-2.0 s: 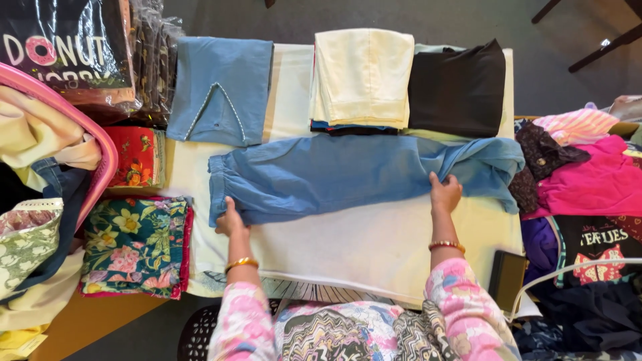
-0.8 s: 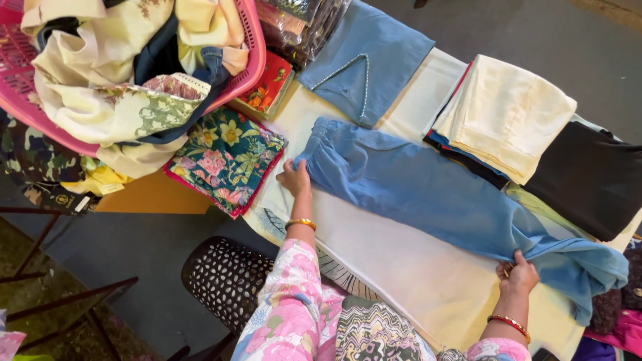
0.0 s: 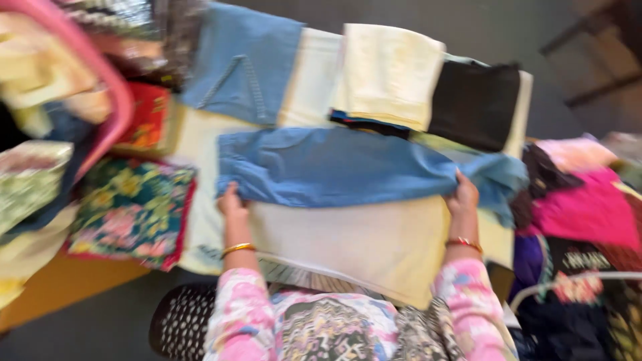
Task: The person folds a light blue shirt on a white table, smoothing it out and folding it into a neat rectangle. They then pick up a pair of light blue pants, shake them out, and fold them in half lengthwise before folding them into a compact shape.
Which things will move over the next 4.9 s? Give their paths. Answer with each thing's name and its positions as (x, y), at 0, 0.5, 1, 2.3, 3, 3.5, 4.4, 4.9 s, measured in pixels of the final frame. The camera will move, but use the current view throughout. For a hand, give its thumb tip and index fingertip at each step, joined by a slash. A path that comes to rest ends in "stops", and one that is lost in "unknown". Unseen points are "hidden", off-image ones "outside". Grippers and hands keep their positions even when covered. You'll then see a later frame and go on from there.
light blue pants: (366, 165) (367, 172) (382, 156) (373, 136) (338, 161) (330, 166) (362, 173) (363, 147)
left hand: (235, 181)/(231, 183) (181, 166)/(178, 167) (178, 155)/(178, 160) (151, 89)/(144, 91) (130, 144)/(123, 150) (164, 168)/(120, 187) (237, 183)/(211, 194) (207, 103)/(210, 99)
right hand: (458, 169)/(454, 166) (552, 177)/(542, 170) (587, 134)/(578, 133) (599, 145)/(594, 152) (506, 184)/(502, 192) (464, 218)/(485, 221) (583, 190)/(574, 189) (572, 146)/(574, 154)

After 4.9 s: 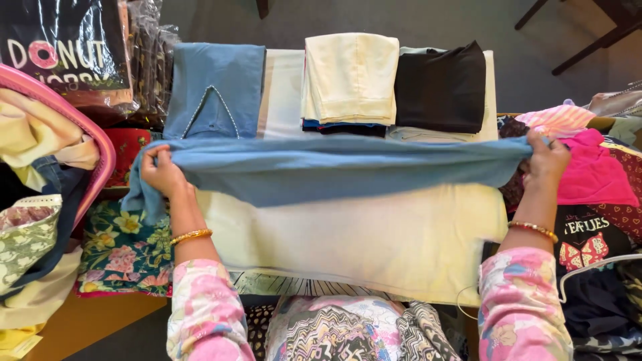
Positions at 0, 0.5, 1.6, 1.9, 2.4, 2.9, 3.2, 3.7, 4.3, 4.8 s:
light blue pants: (321, 166) (310, 178) (318, 178) (315, 179) (317, 180) (319, 182) (315, 188) stops
left hand: (165, 151)/(166, 148) (197, 214)/(192, 209) (231, 211)/(227, 215) (236, 207)/(228, 208) (226, 204)/(221, 204) (224, 211)/(222, 214) (231, 222)/(225, 229) (229, 217)/(222, 222) (231, 214)/(219, 222) (350, 207)/(344, 184)
right hand: (531, 128)/(535, 136) (474, 197)/(485, 201) (457, 197)/(468, 198) (462, 210)/(468, 196) (463, 206)/(459, 201) (475, 199)/(471, 196) (470, 214)/(465, 204) (464, 213)/(464, 207) (469, 213)/(467, 213) (395, 212)/(402, 187)

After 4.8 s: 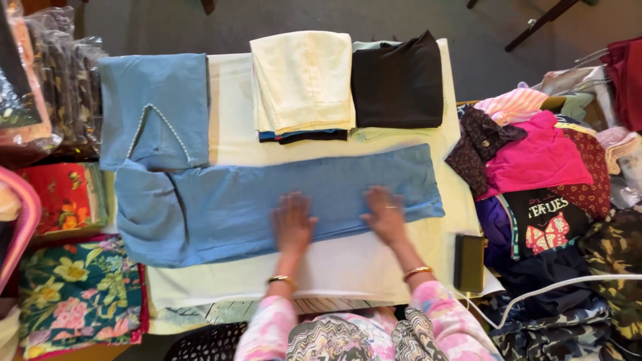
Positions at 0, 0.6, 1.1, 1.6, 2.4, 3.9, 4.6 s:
light blue pants: (276, 206) (266, 198) (261, 193) (270, 198) (273, 204) stops
left hand: (315, 219)/(305, 196) (296, 176)/(285, 154) (277, 189)/(264, 169) (356, 228)/(361, 224) (343, 232)/(342, 232) (341, 218)/(339, 220) (343, 218)/(342, 215)
right hand: (362, 218)/(367, 191) (390, 168)/(400, 143) (398, 183)/(411, 160) (424, 213)/(434, 199) (424, 203)/(428, 193) (359, 225)/(360, 220) (360, 229)/(361, 230)

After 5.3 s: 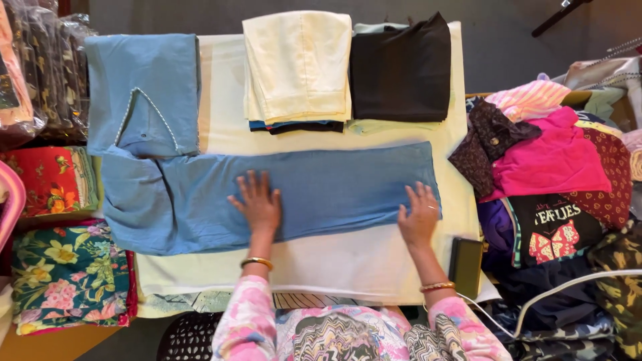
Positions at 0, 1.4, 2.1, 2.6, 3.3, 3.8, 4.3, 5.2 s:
light blue pants: (271, 197) (273, 192) (272, 254) (286, 256) (287, 185) (293, 171) (292, 174) (293, 195)
left hand: (284, 190)/(270, 170) (199, 241)/(178, 253) (97, 283)/(109, 250) (113, 283)/(133, 285) (188, 157)/(191, 155) (232, 214)/(225, 207) (220, 208)/(214, 213) (279, 233)/(281, 228)
right hand: (400, 205)/(406, 186) (430, 197)/(444, 198) (486, 213)/(492, 206) (495, 223)/(489, 222) (451, 159)/(468, 148) (440, 187)/(462, 182) (432, 187)/(438, 184) (351, 225)/(349, 222)

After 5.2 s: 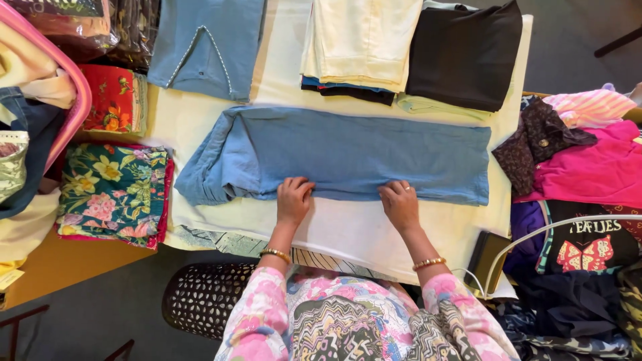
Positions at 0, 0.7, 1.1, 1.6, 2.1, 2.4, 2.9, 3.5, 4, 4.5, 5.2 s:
light blue pants: (331, 154) (331, 158) (329, 156) (335, 155) (337, 155) (337, 153) (340, 157) (331, 158) (296, 163) (299, 156) (302, 156)
left hand: (310, 189)/(312, 185) (284, 193)/(289, 191) (282, 191)/(286, 190) (352, 172)/(363, 161) (365, 158)/(363, 133) (316, 124)/(303, 100) (314, 124)/(295, 105) (342, 162)/(358, 161) (322, 166)/(314, 147) (318, 174)/(304, 144) (308, 186)/(304, 168)
right hand: (381, 194)/(380, 191) (398, 198)/(393, 191) (420, 196)/(412, 189) (379, 190)/(375, 171) (386, 166)/(390, 140) (452, 141)/(469, 116) (459, 143)/(478, 120) (445, 169)/(462, 156) (377, 175)/(383, 161) (387, 164)/(402, 154) (393, 158)/(407, 159)

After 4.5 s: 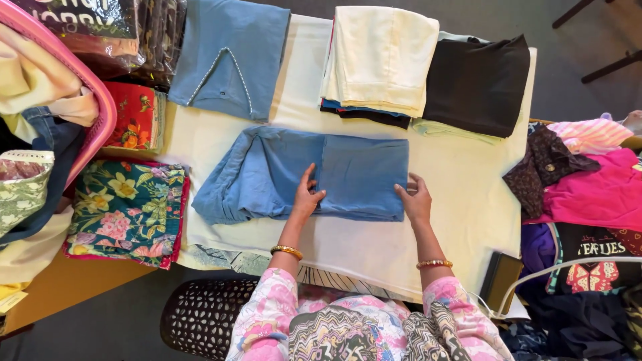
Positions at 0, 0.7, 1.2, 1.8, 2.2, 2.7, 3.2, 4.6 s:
light blue pants: (309, 175) (313, 176) (390, 193) (392, 199) (388, 203) (390, 196) (387, 200) (396, 193)
left hand: (327, 193)/(313, 163) (319, 205)/(316, 188) (272, 216)/(239, 203) (271, 188)/(253, 174) (264, 212)/(254, 194) (272, 171)/(270, 164) (273, 171)/(270, 172) (278, 151)/(274, 138)
right hand: (395, 186)/(408, 176) (400, 180)/(413, 181) (518, 208)/(544, 199) (386, 235)/(383, 229) (382, 246)/(375, 241) (362, 166)/(359, 149) (367, 161)/(368, 157) (352, 154)/(351, 150)

